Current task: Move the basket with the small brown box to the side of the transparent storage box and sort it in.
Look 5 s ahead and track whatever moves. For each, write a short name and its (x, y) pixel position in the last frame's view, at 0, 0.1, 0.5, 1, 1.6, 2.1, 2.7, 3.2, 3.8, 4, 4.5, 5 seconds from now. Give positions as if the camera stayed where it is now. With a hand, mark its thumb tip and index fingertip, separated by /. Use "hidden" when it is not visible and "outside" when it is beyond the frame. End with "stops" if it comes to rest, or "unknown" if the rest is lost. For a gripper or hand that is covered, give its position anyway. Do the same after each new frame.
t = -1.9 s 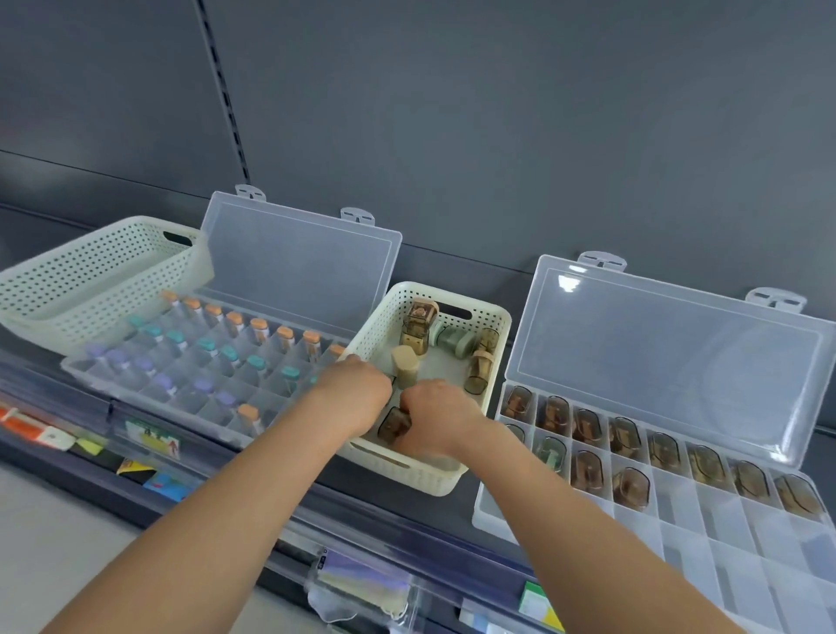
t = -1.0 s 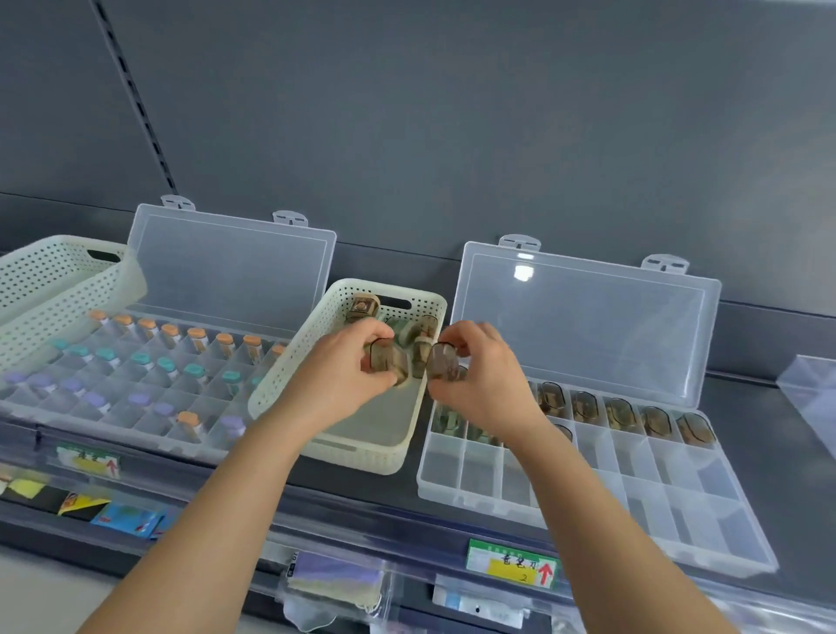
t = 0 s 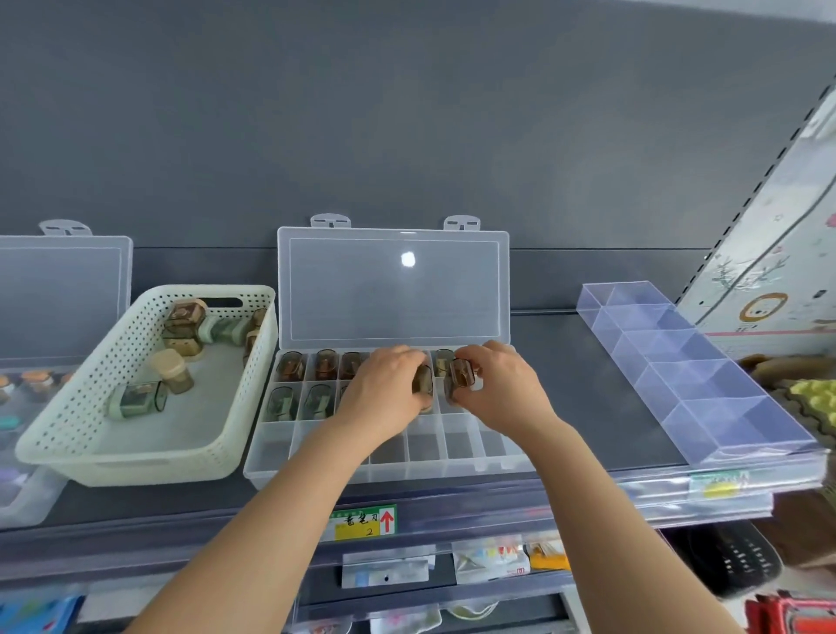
tan translucent pencil sharpener: (422, 383) (421, 387) (419, 395) (390, 400) (419, 398) stops
brown translucent pencil sharpener: (461, 376) (459, 377) (455, 396) (419, 400) (442, 394) stops
green translucent pencil sharpener: (138, 399) (138, 399) (138, 399) (138, 399) hidden hidden (198, 335) (387, 344) (493, 374) (490, 382) (488, 392) (467, 390)
tan translucent pencil sharpener: (171, 370) (171, 370) (171, 370) (171, 370) (169, 367) (168, 364) (224, 313) (442, 336) (531, 367) (525, 372) (522, 389) (495, 388)
left hand: (434, 390)/(429, 357) (437, 397)/(425, 360) (433, 403)/(427, 367) (393, 384)/(389, 359) (149, 383)/(161, 381) (132, 387)/(152, 383) (219, 349)/(208, 309) (408, 353)/(391, 309) (501, 385)/(493, 357) (495, 389)/(487, 360) (495, 393)/(482, 365) (435, 362)/(431, 339)
right hand: (458, 387)/(456, 362) (458, 385)/(452, 363) (457, 396)/(454, 389) (418, 383)/(415, 367) (202, 372)/(200, 347) (177, 380)/(167, 354) (223, 337)/(229, 303) (423, 346)/(435, 311) (512, 388)/(514, 353) (506, 390)/(506, 361) (509, 397)/(511, 383) (457, 365)/(459, 345)

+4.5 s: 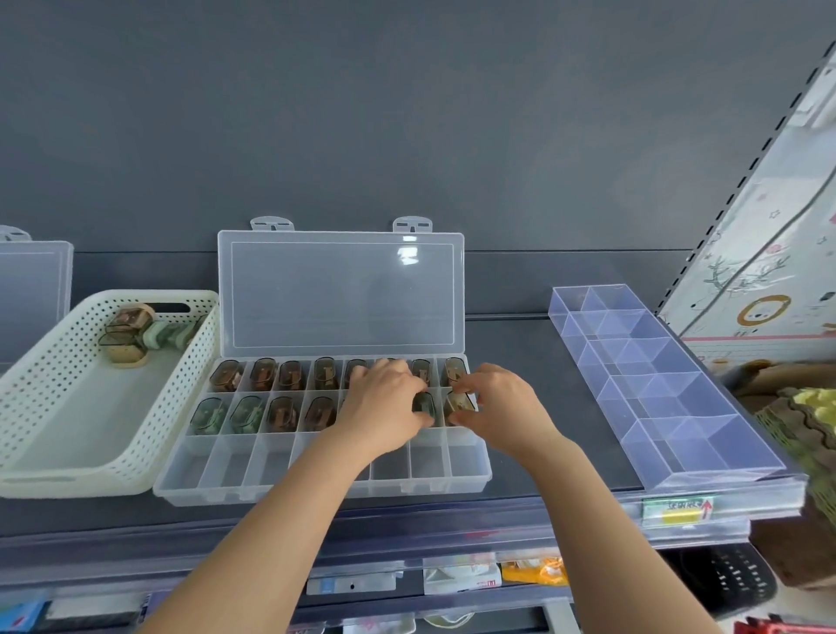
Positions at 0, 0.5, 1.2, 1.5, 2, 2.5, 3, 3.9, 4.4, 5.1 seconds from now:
tan translucent pencil sharpener: (458, 405) (440, 406) stops
tan translucent pencil sharpener: (123, 349) (123, 349) (129, 341) (132, 337) (135, 355) (138, 374) (150, 362) (196, 458) (190, 465) (188, 468)
tan translucent pencil sharpener: (134, 359) (134, 359) (134, 359) (140, 358) (149, 357) (129, 342) (169, 354) (213, 444) (226, 459) (228, 465)
left hand: (436, 407)/(429, 376) (369, 374)/(369, 348) (105, 357)/(111, 343) (97, 358)/(125, 332) (147, 350)/(148, 339) (127, 382)/(142, 349) (154, 376)/(161, 324) (201, 460)/(212, 422) (197, 468)/(217, 432) (116, 339)/(136, 313)
right hand: (451, 411)/(456, 396) (392, 377)/(398, 356) (144, 349)/(159, 335) (188, 352)/(192, 336) (166, 370)/(166, 352) (146, 347)/(140, 325) (177, 361)/(183, 321) (202, 457)/(206, 415) (198, 468)/(220, 437) (143, 348)/(166, 333)

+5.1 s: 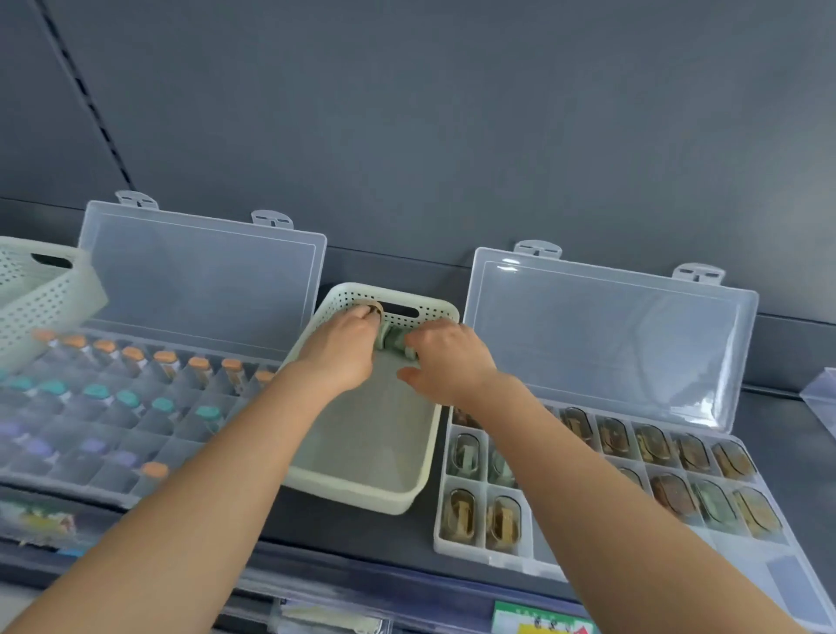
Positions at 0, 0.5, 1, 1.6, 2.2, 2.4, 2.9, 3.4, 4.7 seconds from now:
brown translucent pencil sharpener: (368, 312) (374, 316) (381, 320) (496, 406) (569, 520) (559, 528) (558, 535) stops
tan translucent pencil sharpener: hidden hidden (424, 344) (547, 424) (636, 537) (624, 546) (611, 546) (603, 548) (603, 548)
green translucent pencil sharpener: (393, 339) (393, 339) (393, 339) (393, 339) (393, 339) (393, 339) (393, 339) (393, 339) (378, 349)
green translucent pencil sharpener: (415, 346) (415, 346) (415, 346) (415, 346) (415, 346) (415, 346) (415, 346) (415, 346) (399, 352)
left hand: (361, 344)/(373, 318) (352, 331)/(375, 310) (384, 328)/(391, 300) (489, 426)/(511, 373) (581, 542)/(582, 472) (572, 546)/(569, 476) (573, 541)/(563, 484) (561, 485)/(556, 431) (373, 355)/(368, 346)
right hand: (399, 364)/(412, 348) (428, 338)/(425, 334) (410, 352)/(413, 327) (536, 428)/(540, 386) (626, 547)/(610, 488) (614, 556)/(595, 493) (599, 544)/(592, 516) (573, 496)/(560, 455) (415, 353)/(413, 333)

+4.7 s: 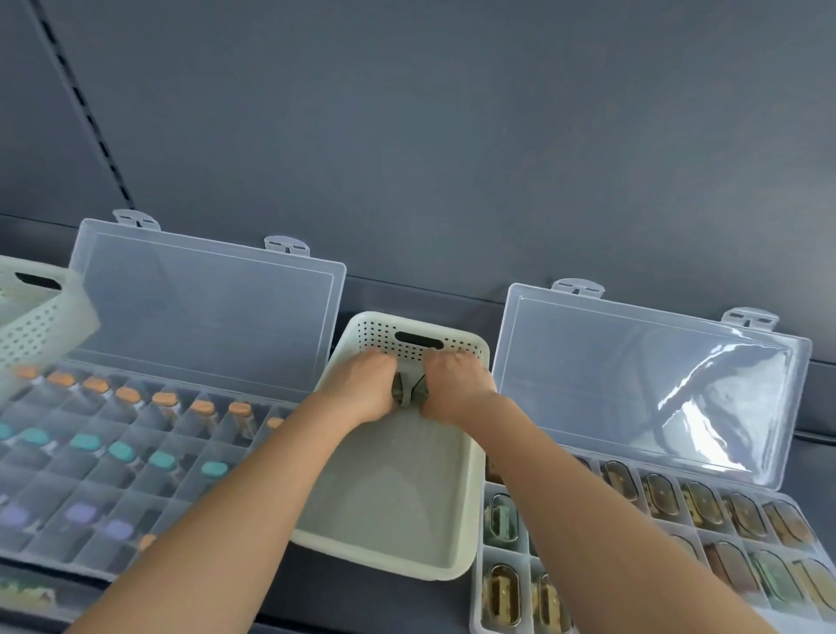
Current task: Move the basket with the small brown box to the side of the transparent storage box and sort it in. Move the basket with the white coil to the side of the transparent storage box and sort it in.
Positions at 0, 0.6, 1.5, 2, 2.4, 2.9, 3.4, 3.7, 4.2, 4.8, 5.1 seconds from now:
green translucent pencil sharpener: (397, 387) (553, 465) (708, 623) (707, 633) outside outside outside outside hidden hidden hidden
green translucent pencil sharpener: (419, 390) (610, 472) outside outside outside outside outside outside hidden hidden hidden
pale green perforated basket: (396, 447) (396, 447) (396, 447) (396, 447) (396, 447) (396, 447) (387, 453) (387, 437) (103, 463) outside outside
left hand: (391, 393)/(385, 383) (580, 485)/(572, 408) outside/(717, 555) outside/(717, 568) (637, 571)/(615, 506) (357, 487)/(346, 461) (286, 450)/(302, 410) (254, 445)/(277, 424) outside outside outside
right hand: (437, 391)/(434, 368) (595, 495)/(616, 450) outside/(756, 586) outside/(722, 591) (672, 593)/(650, 538) (444, 513)/(445, 513) (468, 475)/(440, 441) (487, 463)/(459, 426) (232, 480)/(178, 425) outside outside

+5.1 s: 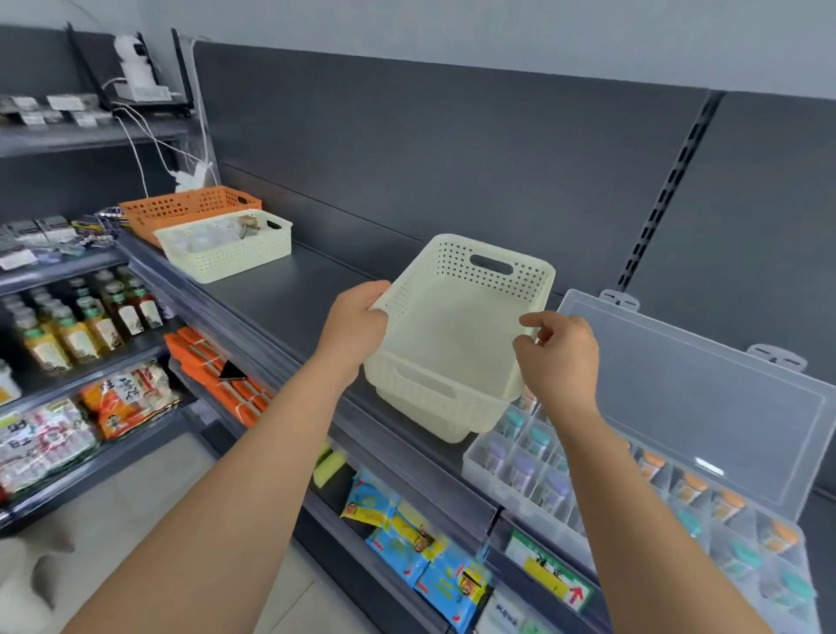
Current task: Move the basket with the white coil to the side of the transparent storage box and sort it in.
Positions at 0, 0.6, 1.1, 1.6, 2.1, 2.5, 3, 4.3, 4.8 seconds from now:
pale green perforated basket: (457, 329) (449, 335) (424, 340) stops
pale yellow perforated basket: (225, 244) (225, 244) (225, 244) (225, 244) (225, 244) (224, 247) (251, 244) (436, 432) outside
left hand: (372, 323)/(408, 305) (372, 320)/(386, 319) (332, 316)/(339, 300) (194, 271)/(202, 262) (152, 240)/(162, 237) (172, 231)/(172, 233) (202, 226)/(206, 231) (359, 376)/(354, 381) (685, 575)/(680, 577)
right hand: (531, 340)/(523, 317) (506, 335)/(504, 321) (409, 337)/(427, 321) (247, 276)/(265, 263) (208, 248)/(234, 251) (228, 255)/(235, 256) (268, 260)/(264, 257) (522, 546)/(510, 542) outside

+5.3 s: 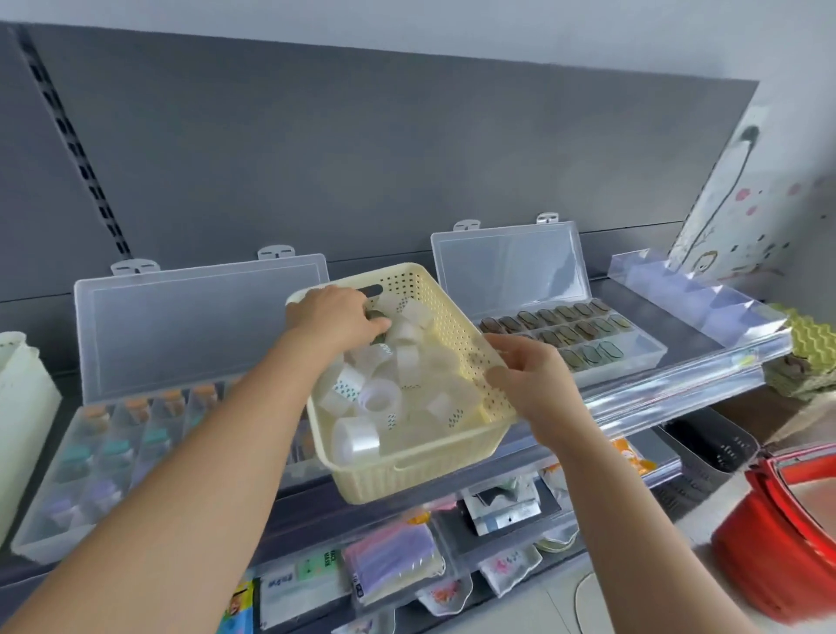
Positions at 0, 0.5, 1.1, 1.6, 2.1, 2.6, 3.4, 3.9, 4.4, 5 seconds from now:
pale yellow perforated basket: (402, 382) (476, 352) (648, 320) (687, 288) (670, 287) (663, 304) (672, 304) stops
brown translucent pencil sharpener: hidden hidden (591, 248) (624, 290) (629, 289) (637, 308) (655, 314) (591, 318) (603, 320) (620, 328)
green translucent pencil sharpener: (378, 318) (434, 306) (584, 200) (628, 262) (630, 263) (634, 282) (658, 279) (621, 302) (628, 324) (651, 325)
left hand: (382, 317)/(363, 322) (435, 317)/(427, 316) (581, 208)/(579, 188) (628, 268)/(631, 268) (629, 268)/(634, 268) (633, 287)/(637, 287) (652, 286)/(654, 280) (592, 287)/(589, 301) (616, 329)/(596, 310) (638, 340)/(620, 313)
right hand: (497, 378)/(464, 343) (558, 344)/(541, 311) (720, 319)/(718, 287) (753, 292)/(742, 266) (720, 287)/(711, 269) (715, 297)/(698, 288) (673, 278)/(661, 268) (628, 305)/(609, 291) (632, 327)/(610, 315) (657, 333)/(646, 315)

